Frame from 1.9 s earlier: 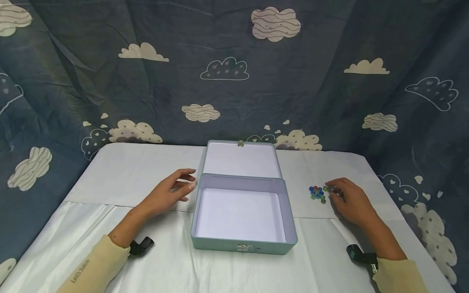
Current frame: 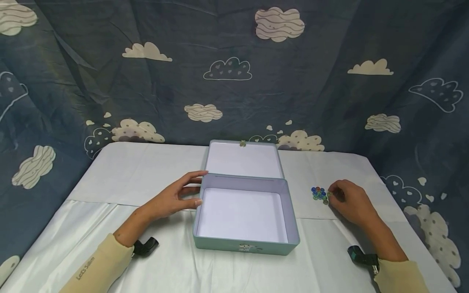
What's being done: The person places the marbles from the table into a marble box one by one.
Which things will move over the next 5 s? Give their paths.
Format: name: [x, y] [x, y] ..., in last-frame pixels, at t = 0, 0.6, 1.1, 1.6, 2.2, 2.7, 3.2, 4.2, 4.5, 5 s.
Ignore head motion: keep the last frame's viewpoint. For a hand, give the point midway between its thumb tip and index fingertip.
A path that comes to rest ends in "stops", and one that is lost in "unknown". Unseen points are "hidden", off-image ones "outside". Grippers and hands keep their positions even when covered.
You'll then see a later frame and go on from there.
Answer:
yellow-green glass marble: [328, 194] [321, 189] [312, 189] [300, 194] [291, 201] [287, 203] [276, 196] stops
right hand: [335, 193] [327, 189] [318, 190] [307, 195] [297, 202] [294, 203] [300, 199] [321, 190] [326, 190] [331, 192]

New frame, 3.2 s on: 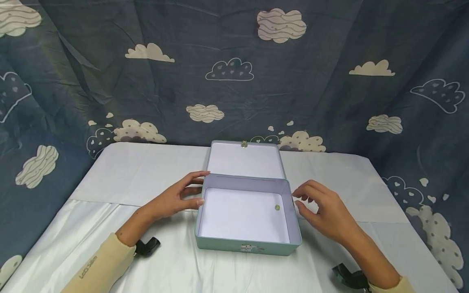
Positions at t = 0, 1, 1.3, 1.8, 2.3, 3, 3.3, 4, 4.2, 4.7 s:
dark gray-green glass marble: [327, 202] [327, 202] [327, 202] [327, 202] [327, 202] [326, 201] [326, 201] [324, 200] [321, 197] [315, 193]
right hand: [302, 200] [323, 190] [327, 190] [333, 193] [333, 195] [332, 202] [333, 203] [331, 203] [329, 199] [320, 194]

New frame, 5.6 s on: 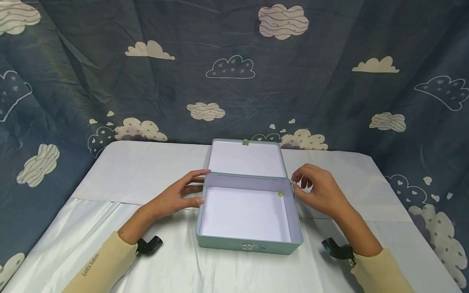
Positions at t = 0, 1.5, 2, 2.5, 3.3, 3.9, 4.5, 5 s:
dark gray-green glass marble: [294, 183] [233, 201] stops
right hand: [299, 183] [314, 181] [322, 183] [328, 186] [332, 186] stops

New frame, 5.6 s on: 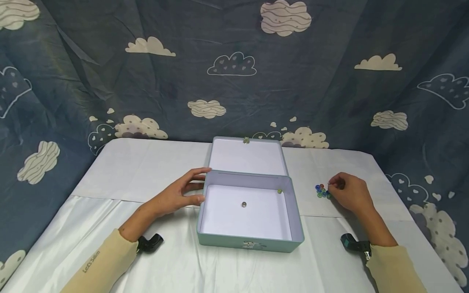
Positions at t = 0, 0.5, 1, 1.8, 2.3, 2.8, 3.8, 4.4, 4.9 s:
light blue glass marble: [329, 185] [327, 180] [318, 177] [299, 177] [288, 179] [277, 196] stops
right hand: [336, 185] [332, 180] [323, 177] [306, 177] [295, 180] [294, 181] [320, 175] [331, 179] [330, 183]

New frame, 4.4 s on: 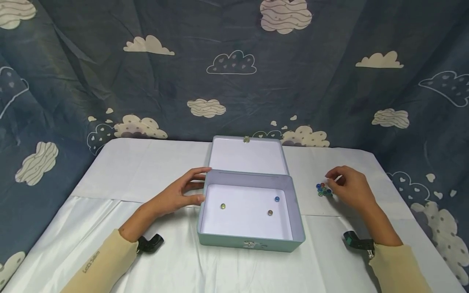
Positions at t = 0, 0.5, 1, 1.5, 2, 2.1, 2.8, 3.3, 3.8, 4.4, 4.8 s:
deep blue glass marble: [329, 191] [329, 191] [329, 189] [330, 189] [332, 188] [332, 187] [320, 179] [305, 180] [285, 194] [274, 205] [269, 206]
right hand: [332, 178] [331, 182] [334, 186] [336, 189] [338, 187] [337, 186] [325, 179] [311, 182] [291, 196] [281, 206] [276, 208]

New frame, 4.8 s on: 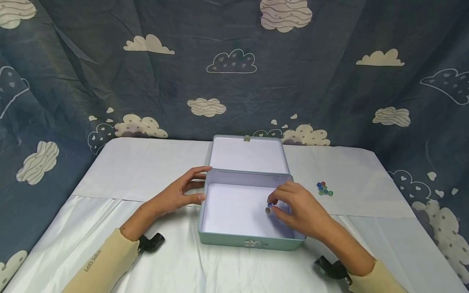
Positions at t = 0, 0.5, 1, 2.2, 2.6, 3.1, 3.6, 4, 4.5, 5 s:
deep blue glass marble: [270, 205] [260, 218] stops
pale green glass marble: [331, 193] hidden hidden [330, 192] [329, 190] [319, 184] [300, 189] [279, 201] [266, 211] [261, 216]
right hand: [277, 207] [291, 192] [319, 176] [335, 195] [335, 190] [325, 185] [305, 190] [285, 204] [272, 213] [268, 215]

